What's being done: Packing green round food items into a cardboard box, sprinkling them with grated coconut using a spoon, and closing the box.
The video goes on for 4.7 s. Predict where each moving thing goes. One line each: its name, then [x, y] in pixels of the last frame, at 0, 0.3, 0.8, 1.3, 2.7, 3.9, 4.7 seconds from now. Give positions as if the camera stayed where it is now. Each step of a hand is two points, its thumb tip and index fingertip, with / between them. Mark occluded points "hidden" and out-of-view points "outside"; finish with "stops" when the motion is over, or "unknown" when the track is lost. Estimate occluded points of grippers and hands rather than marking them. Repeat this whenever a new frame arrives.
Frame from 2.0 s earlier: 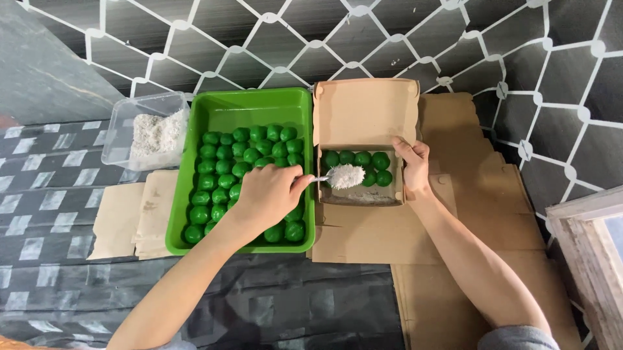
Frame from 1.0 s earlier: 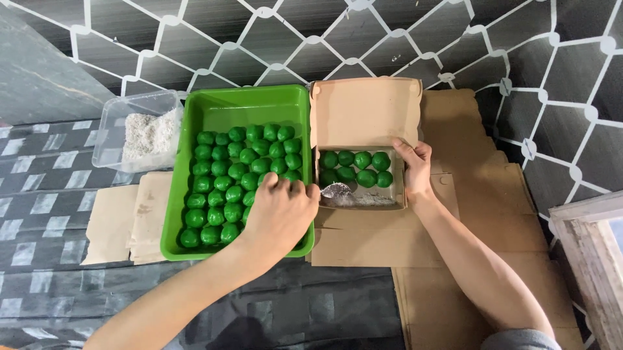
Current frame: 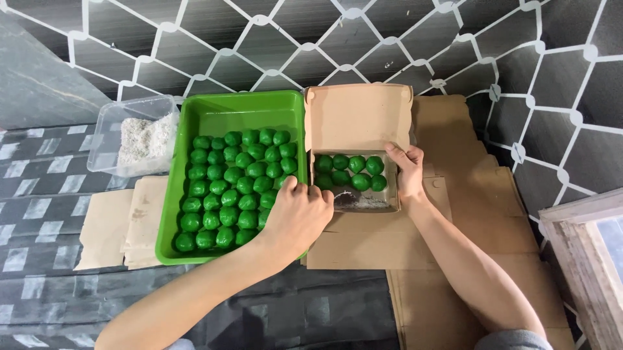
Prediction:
metal spoon: [341, 196] [352, 197] [370, 201] [329, 196] [356, 200] [337, 197] [335, 196]
left hand: [305, 203]/[314, 211] [315, 202]/[324, 209] [333, 203]/[343, 206] [293, 205]/[301, 213] [324, 202]/[331, 209] [302, 201]/[309, 208] [299, 200]/[306, 209]

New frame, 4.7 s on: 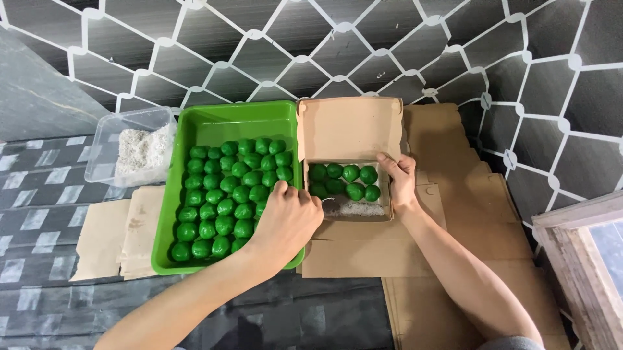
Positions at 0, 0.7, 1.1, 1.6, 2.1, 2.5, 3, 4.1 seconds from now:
right hand: [374, 152]/[376, 163] [369, 142]/[367, 145] [393, 143]/[410, 124] [383, 203]/[383, 205] [376, 205]/[373, 203] [350, 196]/[331, 179] [340, 208]/[319, 190] [379, 132]/[400, 135]

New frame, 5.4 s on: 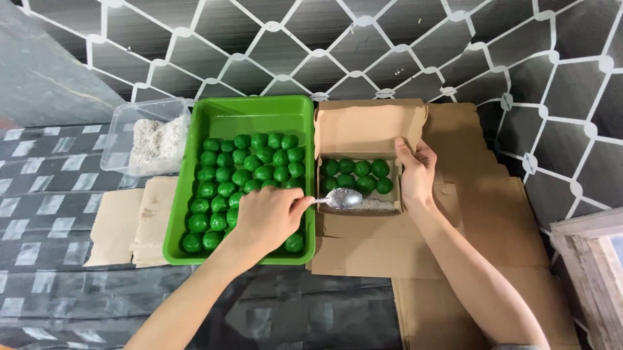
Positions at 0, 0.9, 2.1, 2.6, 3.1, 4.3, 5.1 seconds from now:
metal spoon: [333, 199] [131, 148] [132, 155] stops
left hand: [310, 202]/[292, 217] [110, 163]/[109, 162] [306, 166]/[318, 153] [313, 216]/[321, 172] [322, 205]/[326, 172] stops
right hand: [400, 139]/[396, 135] [390, 144]/[386, 137] [416, 173]/[397, 150] [416, 217]/[390, 165] [402, 209]/[395, 176] [396, 208]/[397, 181] [402, 214]/[399, 185]

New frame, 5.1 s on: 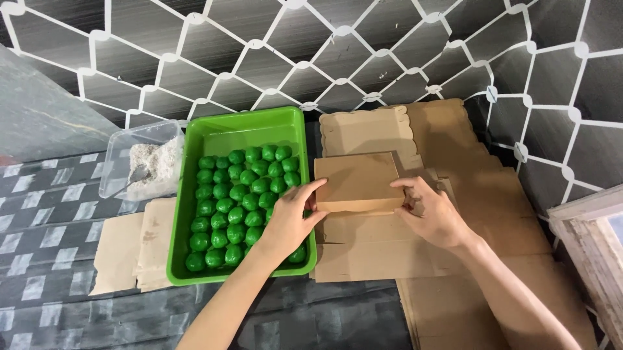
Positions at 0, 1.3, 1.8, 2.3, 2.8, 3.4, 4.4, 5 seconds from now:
brown cardboard food box: [358, 184] [354, 184] [355, 184] [356, 188] [357, 189] [358, 187] [337, 153] [100, 167]
left hand: [325, 214]/[325, 181] [331, 210]/[324, 188] [327, 203]/[320, 179] [330, 203]/[317, 175] [331, 207]/[325, 173] [332, 222]/[336, 155] [335, 175]/[318, 175] [80, 184]/[96, 178]
right hand: [402, 214]/[395, 186] [397, 206]/[388, 187] [392, 206]/[401, 170] [392, 201]/[397, 171] [392, 201]/[400, 172] [391, 203]/[398, 176] [377, 166]/[393, 132] [412, 185]/[399, 160]

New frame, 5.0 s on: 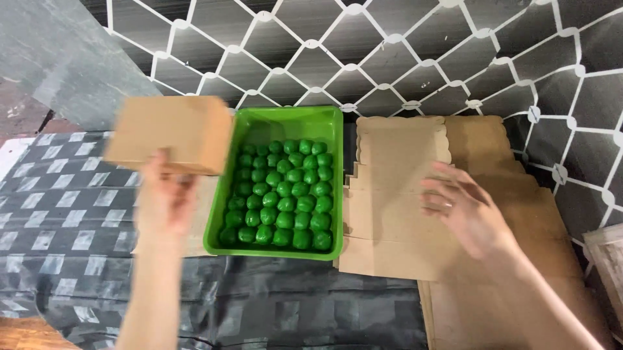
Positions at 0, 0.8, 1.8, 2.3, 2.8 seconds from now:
brown cardboard food box: [170, 134] [126, 153] [141, 142] [141, 137] [144, 133]
left hand: [157, 144]/[164, 144] [112, 157]/[117, 162] [126, 143]/[143, 167] [136, 144]/[150, 160] [138, 136]/[150, 152]
right hand: [447, 186]/[436, 163] [465, 213]/[452, 202] [461, 217]/[450, 207] stops

